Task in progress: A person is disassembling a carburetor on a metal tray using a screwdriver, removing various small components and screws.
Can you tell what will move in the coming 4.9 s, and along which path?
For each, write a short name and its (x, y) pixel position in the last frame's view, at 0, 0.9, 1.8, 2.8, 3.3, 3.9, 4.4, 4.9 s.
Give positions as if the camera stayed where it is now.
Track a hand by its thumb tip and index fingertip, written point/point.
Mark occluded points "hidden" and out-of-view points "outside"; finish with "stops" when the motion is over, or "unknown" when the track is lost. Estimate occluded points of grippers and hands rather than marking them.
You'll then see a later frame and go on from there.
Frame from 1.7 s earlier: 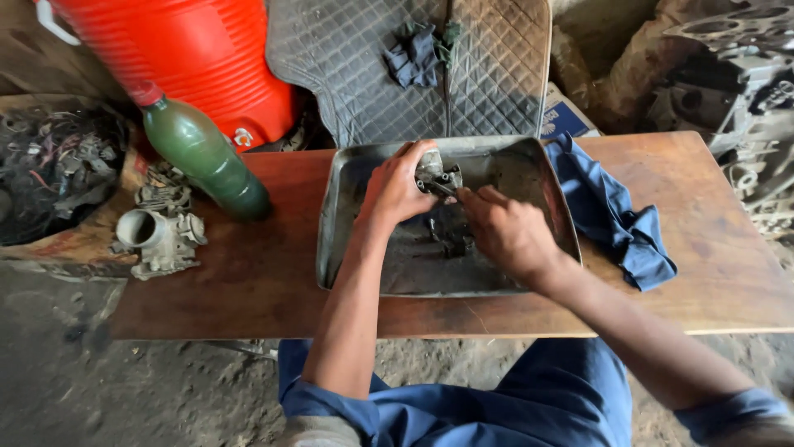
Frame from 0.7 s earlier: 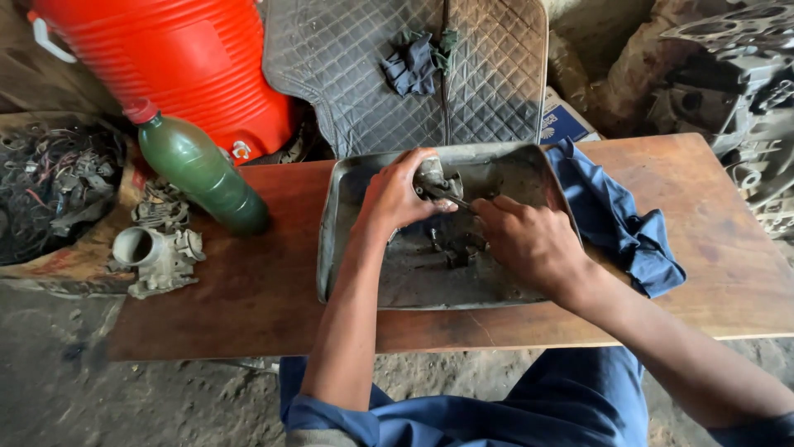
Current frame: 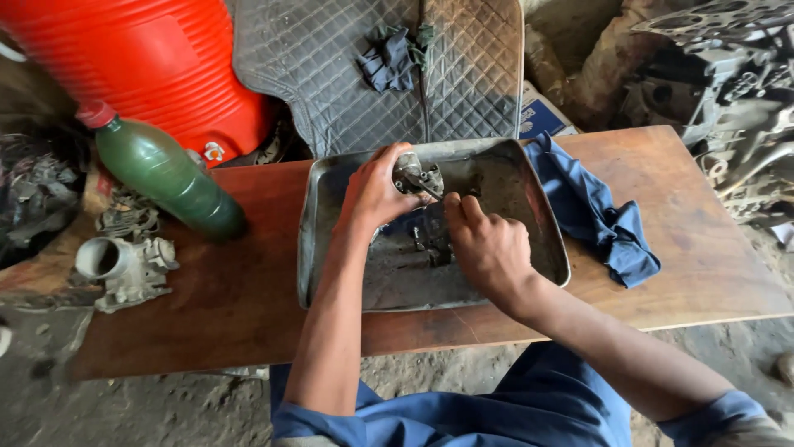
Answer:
thin metal screwdriver tool: (431, 191) (428, 189) (428, 192) (461, 209) (450, 184) (436, 174) (427, 167) (424, 162)
right hand: (465, 224)/(453, 198) (457, 215)/(451, 196) (457, 217)/(451, 209) (491, 229)/(474, 217) (464, 216)/(453, 179) (448, 206)/(440, 174) (437, 195)/(427, 164) (437, 190)/(428, 161)

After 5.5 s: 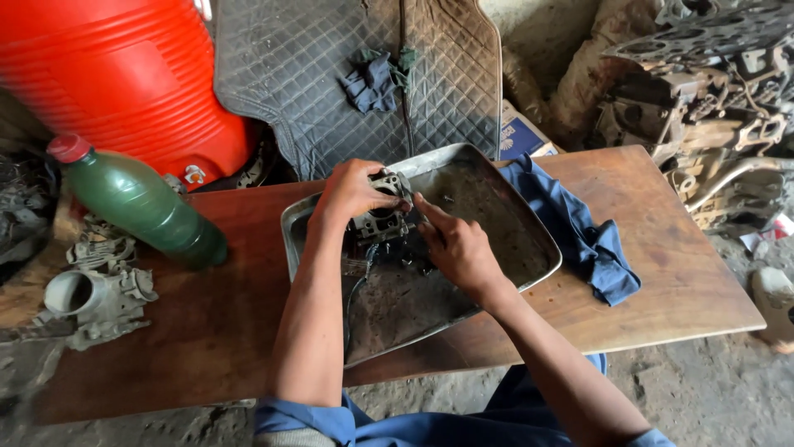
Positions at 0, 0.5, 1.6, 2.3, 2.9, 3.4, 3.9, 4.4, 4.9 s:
thin metal screwdriver tool: (411, 194) (412, 200) (444, 206) (413, 201) (402, 193) (408, 203) (417, 193) (443, 211) (418, 221)
left hand: (411, 206)/(391, 182) (407, 203)/(385, 174) (406, 212)/(384, 180) (404, 218)/(387, 173) (400, 218)/(381, 178) (396, 214)/(375, 177) (399, 215)/(375, 178) (408, 223)/(380, 171) (386, 188)/(384, 176)
right hand: (426, 225)/(415, 195) (427, 229)/(416, 198) (461, 230)/(448, 209) (433, 232)/(419, 205) (423, 229)/(410, 200) (433, 235)/(416, 207) (434, 225)/(425, 198) (467, 226)/(450, 212) (445, 233)/(428, 222)

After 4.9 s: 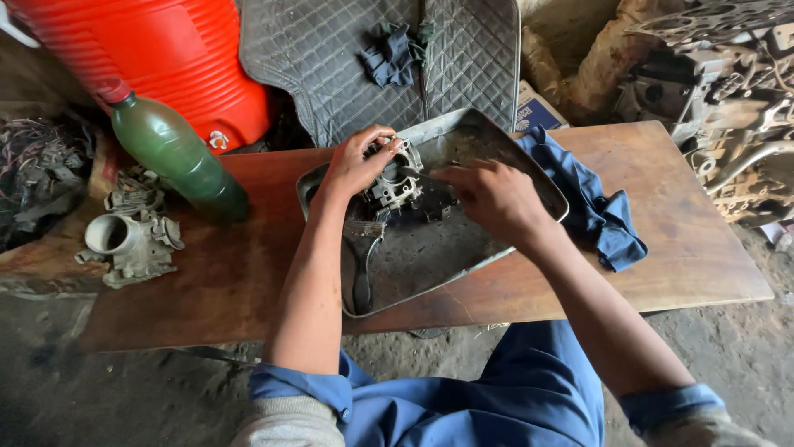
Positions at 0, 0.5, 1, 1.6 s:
thin metal screwdriver tool: (428, 176) (417, 189) stops
right hand: (454, 188)/(438, 178) (432, 197)/(423, 186) (430, 198)/(418, 190) (425, 203)/(414, 196)

